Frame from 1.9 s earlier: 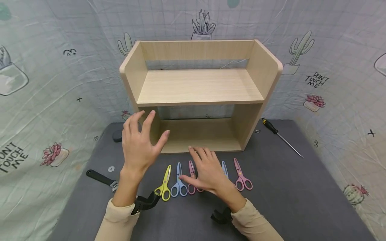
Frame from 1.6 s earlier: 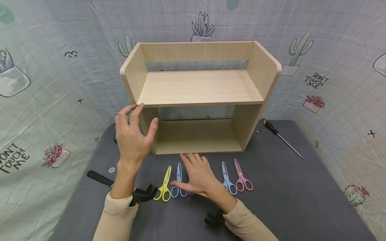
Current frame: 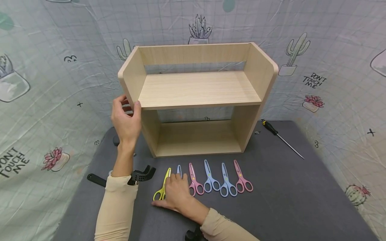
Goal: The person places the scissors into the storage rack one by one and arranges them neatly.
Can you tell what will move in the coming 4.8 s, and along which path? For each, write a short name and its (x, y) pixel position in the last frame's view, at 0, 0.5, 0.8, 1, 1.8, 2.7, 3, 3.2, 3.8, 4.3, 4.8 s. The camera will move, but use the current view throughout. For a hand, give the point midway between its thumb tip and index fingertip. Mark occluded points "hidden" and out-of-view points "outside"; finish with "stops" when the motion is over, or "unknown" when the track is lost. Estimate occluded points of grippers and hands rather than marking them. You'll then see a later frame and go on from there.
yellow scissors: (164, 187) (164, 186) (162, 184) (161, 183) (159, 176) (163, 160) (163, 154) (163, 146) (160, 119) (155, 97) (156, 92)
right hand: (160, 195) (158, 193) (159, 193) (159, 193) (158, 186) (162, 172) (163, 165) (163, 159) (160, 131) (155, 108) (155, 101)

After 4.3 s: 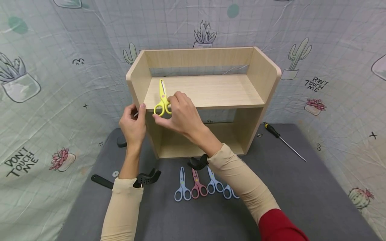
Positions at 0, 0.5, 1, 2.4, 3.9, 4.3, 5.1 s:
yellow scissors: (163, 100) (163, 95) (161, 95) (154, 95) stops
right hand: (161, 112) (162, 105) (159, 103) (153, 102) (172, 124) (177, 140) (183, 170)

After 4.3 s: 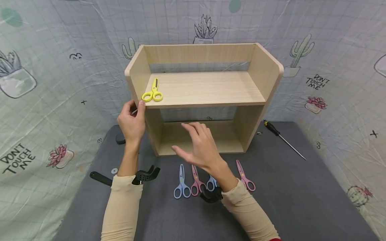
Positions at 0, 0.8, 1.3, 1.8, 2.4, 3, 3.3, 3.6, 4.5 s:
light blue scissors: (182, 183) (182, 183) (182, 183) (182, 183) (181, 182) (180, 180) (182, 178) (182, 175) (183, 165)
right hand: (177, 136) (181, 167) (179, 182) (180, 193) (179, 191) (180, 190) (181, 187) (181, 184) (181, 175)

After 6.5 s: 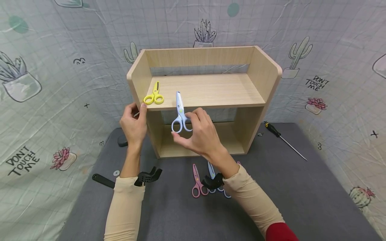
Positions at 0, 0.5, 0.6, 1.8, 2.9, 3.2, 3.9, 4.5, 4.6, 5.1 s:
light blue scissors: (181, 115) (179, 101) (178, 98) (174, 93) stops
right hand: (179, 125) (176, 110) (176, 107) (171, 99) (171, 97) (173, 99) (178, 111) (182, 133) (183, 137) (192, 154)

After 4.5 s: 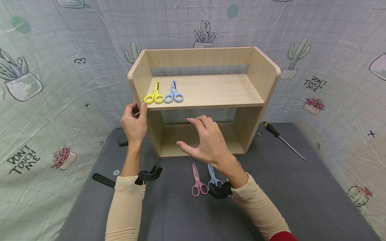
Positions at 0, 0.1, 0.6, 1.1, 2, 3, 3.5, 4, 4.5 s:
right hand: (182, 132) (183, 136) (192, 153) (198, 165) (196, 187) (196, 190) (197, 189) (197, 187) (195, 181)

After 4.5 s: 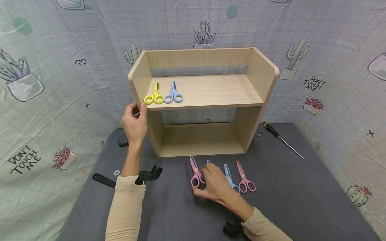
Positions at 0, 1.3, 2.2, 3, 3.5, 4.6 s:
pink scissors: (197, 173) (196, 148) (197, 112) (194, 92) stops
right hand: (195, 181) (195, 158) (195, 123) (193, 100) (192, 100) (189, 98)

